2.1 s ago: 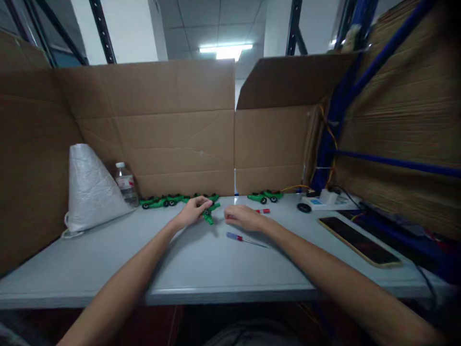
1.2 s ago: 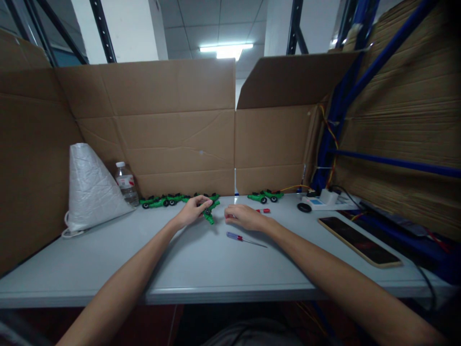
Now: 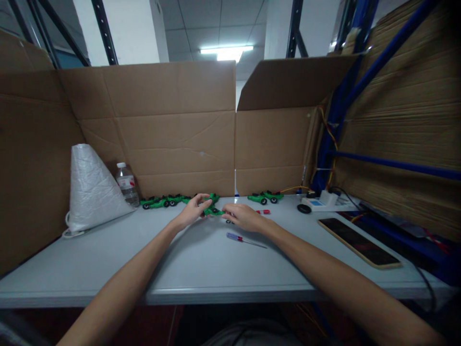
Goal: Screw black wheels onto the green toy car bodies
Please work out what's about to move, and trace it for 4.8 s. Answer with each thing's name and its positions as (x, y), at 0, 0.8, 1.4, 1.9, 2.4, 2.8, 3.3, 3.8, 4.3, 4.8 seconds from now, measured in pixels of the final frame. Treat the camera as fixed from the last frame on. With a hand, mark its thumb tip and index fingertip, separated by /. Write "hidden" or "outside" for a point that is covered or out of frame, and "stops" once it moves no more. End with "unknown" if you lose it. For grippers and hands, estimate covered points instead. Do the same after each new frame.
green toy car body: (210, 210) (212, 208) (214, 213) (217, 215) (217, 219) (220, 219) (221, 218) (219, 219) stops
left hand: (213, 201)/(212, 198) (214, 200)/(211, 197) (210, 196)/(206, 205) (211, 200)/(204, 210) (213, 201)/(201, 213) (213, 201)/(202, 213) (213, 201)/(202, 212) stops
right hand: (223, 217)/(224, 217) (225, 211)/(226, 212) (227, 204)/(231, 211) (227, 203)/(232, 211) (225, 205)/(234, 213) (226, 203)/(235, 210) stops

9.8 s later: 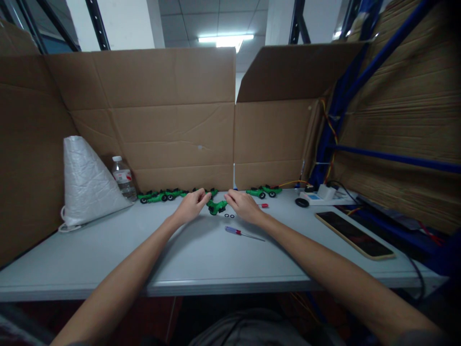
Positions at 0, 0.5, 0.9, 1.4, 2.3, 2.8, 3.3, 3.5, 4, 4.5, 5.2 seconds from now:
left hand: (211, 195)/(202, 203) (212, 195)/(201, 202) (212, 194)/(201, 201) (212, 193)/(202, 203) (211, 192)/(204, 203) (211, 191)/(204, 203) (211, 190)/(205, 203) (211, 190)/(207, 202) (213, 190)/(214, 200) (219, 198)/(215, 201) (221, 201)/(213, 198)

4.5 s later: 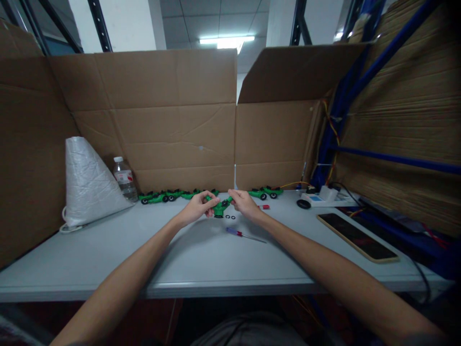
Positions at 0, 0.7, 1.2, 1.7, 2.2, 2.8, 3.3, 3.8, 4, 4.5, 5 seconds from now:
green toy car body: (219, 208) (214, 205) (206, 197) (203, 196) (204, 196) (206, 198) (207, 199) (203, 196) (202, 197) (203, 196) (211, 198)
small screwdriver with blue and red handle: (241, 235) (241, 235) (241, 235) (241, 235) (241, 235) (240, 232) (232, 219) (230, 215) (230, 214) (230, 213) (229, 204)
left hand: (220, 199)/(216, 202) (222, 202)/(214, 199) (212, 193)/(208, 190) (208, 192)/(203, 189) (210, 192)/(206, 189) (210, 192)/(207, 193) (212, 193)/(208, 195) (210, 189)/(204, 195) (210, 189)/(204, 195) (211, 188)/(203, 194) (216, 194)/(216, 194)
right hand: (227, 190)/(234, 200) (227, 192)/(231, 203) (218, 225)/(230, 223) (222, 236)/(231, 228) (227, 237)/(234, 228) (226, 232)/(233, 228) (224, 206)/(230, 210) (225, 201)/(230, 206) (226, 201)/(230, 206) (226, 200)/(230, 205) (231, 191)/(233, 195)

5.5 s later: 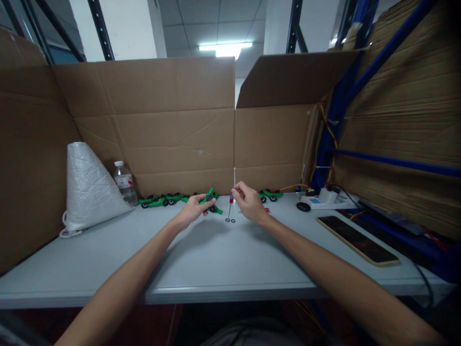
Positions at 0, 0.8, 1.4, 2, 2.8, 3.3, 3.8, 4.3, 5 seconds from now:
green toy car body: (211, 205) (221, 228) (226, 235) stops
left hand: (217, 201)/(213, 205) (230, 229)/(230, 226) (230, 236)/(221, 230) (230, 234)/(219, 231) (231, 233)/(222, 233) (232, 233)/(226, 226) (231, 231)/(229, 226) (229, 224)/(228, 224) (232, 224)/(229, 225)

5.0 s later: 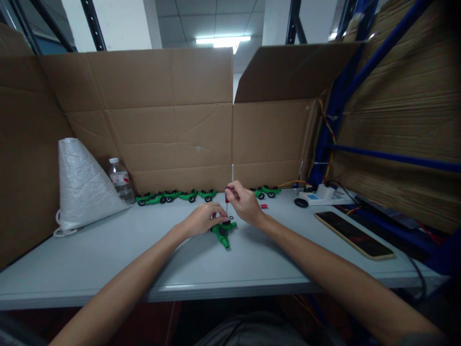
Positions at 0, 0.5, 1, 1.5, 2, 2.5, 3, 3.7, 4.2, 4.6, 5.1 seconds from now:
right hand: (227, 192)/(227, 193) (226, 192)/(228, 194) (221, 196)/(225, 194) (219, 196)/(224, 194) (221, 195)/(221, 195) (220, 195)/(226, 196) (220, 194)/(217, 200) (218, 198)/(221, 197) (220, 198)/(222, 199) (218, 199)/(221, 200) (216, 194)/(219, 194)

